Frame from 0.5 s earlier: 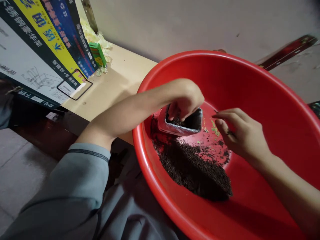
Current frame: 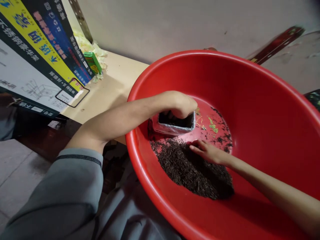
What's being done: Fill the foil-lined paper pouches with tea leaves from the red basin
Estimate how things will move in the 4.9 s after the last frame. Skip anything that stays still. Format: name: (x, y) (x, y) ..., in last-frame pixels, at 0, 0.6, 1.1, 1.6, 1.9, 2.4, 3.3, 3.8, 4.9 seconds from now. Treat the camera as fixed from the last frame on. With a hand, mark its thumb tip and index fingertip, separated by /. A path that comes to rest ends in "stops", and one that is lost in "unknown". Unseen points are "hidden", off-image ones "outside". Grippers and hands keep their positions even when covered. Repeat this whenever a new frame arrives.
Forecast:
handful of dark tea leaves: hidden hidden (187, 172) (205, 137) (177, 110) (171, 117) hidden hidden hidden
left hand: (178, 116)/(181, 120) (172, 120)/(175, 120) (186, 107)/(181, 111) (188, 85)/(191, 89) (179, 86)/(185, 88) (179, 87)/(185, 89) (170, 118)/(172, 118) (174, 116)/(177, 122) (181, 104)/(184, 109)
right hand: (188, 147)/(188, 146) (192, 192)/(180, 161) (194, 183)/(178, 166) (200, 147)/(186, 134) (177, 118)/(168, 108) (172, 116)/(160, 115) (206, 124)/(202, 125) (199, 134)/(187, 127) (208, 142)/(202, 141)

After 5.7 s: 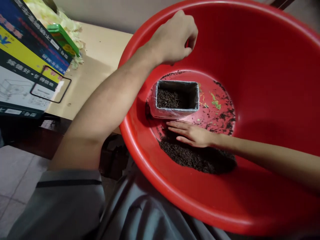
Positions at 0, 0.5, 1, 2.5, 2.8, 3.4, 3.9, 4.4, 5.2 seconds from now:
handful of dark tea leaves: hidden hidden hidden hidden hidden hidden hidden (184, 149) (178, 95)
right hand: (177, 141)/(166, 133) (182, 147)/(169, 137) (190, 146)/(180, 129) (165, 151)/(162, 149) (166, 145)/(165, 144) (193, 168)/(166, 153) (177, 156)/(166, 152) (175, 147)/(178, 146) (175, 97)/(172, 97)

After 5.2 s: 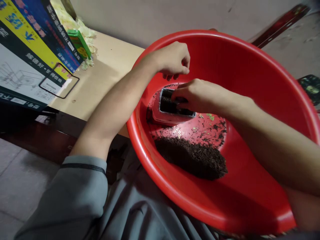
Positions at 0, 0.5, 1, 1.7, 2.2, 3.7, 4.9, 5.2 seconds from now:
handful of dark tea leaves: hidden hidden hidden (170, 150) (199, 92) hidden hidden hidden
handful of dark tea leaves: hidden hidden hidden hidden hidden hidden (177, 144) (209, 104)
left hand: (183, 72)/(183, 77) (170, 94)/(172, 97) (179, 105)/(181, 111) (186, 87)/(187, 88) (178, 90)/(176, 92) (181, 108)/(188, 109) (182, 83)/(190, 89) (175, 83)/(182, 86)
right hand: (176, 103)/(173, 103) (216, 93)/(204, 90) (174, 157)/(165, 145) (162, 148)/(166, 151) (203, 69)/(194, 91) (206, 135)/(196, 137) (172, 137)/(180, 149) (209, 79)/(205, 102)

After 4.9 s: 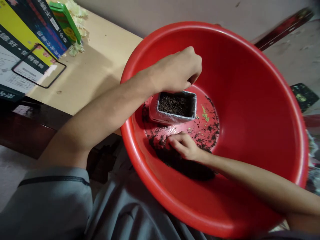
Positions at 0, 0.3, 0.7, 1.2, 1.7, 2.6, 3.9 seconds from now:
handful of dark tea leaves: (173, 147) (214, 108) (194, 86) (188, 98) hidden hidden hidden
handful of dark tea leaves: hidden hidden hidden hidden hidden (165, 154) (185, 83)
left hand: (183, 82)/(191, 89) (175, 80)/(182, 85) (172, 75)/(176, 83) (179, 78)/(177, 83) (175, 103)/(182, 108) (185, 85)/(184, 91) (173, 72)/(174, 74)
right hand: (168, 139)/(175, 151) (218, 79)/(209, 105) (206, 62)/(194, 81) (199, 80)/(187, 97) (193, 122)/(192, 126) (158, 154)/(162, 159) (199, 55)/(193, 74)

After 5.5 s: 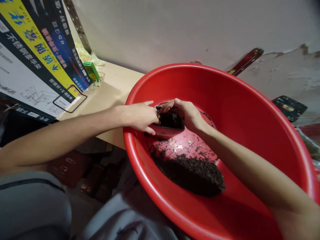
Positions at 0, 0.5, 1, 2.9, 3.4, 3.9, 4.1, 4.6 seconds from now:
handful of dark tea leaves: hidden hidden hidden hidden (167, 169) (192, 133) (191, 115) (177, 111)
right hand: (174, 98)/(167, 112) (190, 127)/(194, 134) (166, 173)/(162, 153) (164, 177)/(166, 178) (160, 170)/(172, 177) (183, 112)/(189, 130) (187, 94)/(190, 112) (178, 93)/(177, 109)

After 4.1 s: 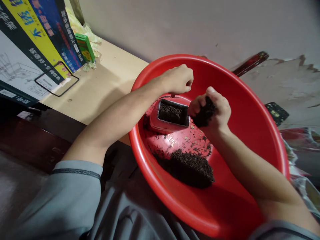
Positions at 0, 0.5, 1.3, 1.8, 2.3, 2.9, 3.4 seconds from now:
handful of dark tea leaves: (204, 112) (187, 106) hidden hidden hidden hidden hidden
left hand: (186, 87)/(187, 92) (184, 86)/(186, 89) (167, 95)/(168, 96) (171, 131)/(183, 120) (164, 126)/(167, 120) (167, 123)/(161, 117) (202, 82)/(195, 85)
right hand: (207, 88)/(202, 108) (193, 86)/(186, 104) (174, 95)/(175, 100) (202, 105)/(197, 104) (168, 161)/(168, 161) (160, 168)/(151, 156) (165, 168)/(157, 164)

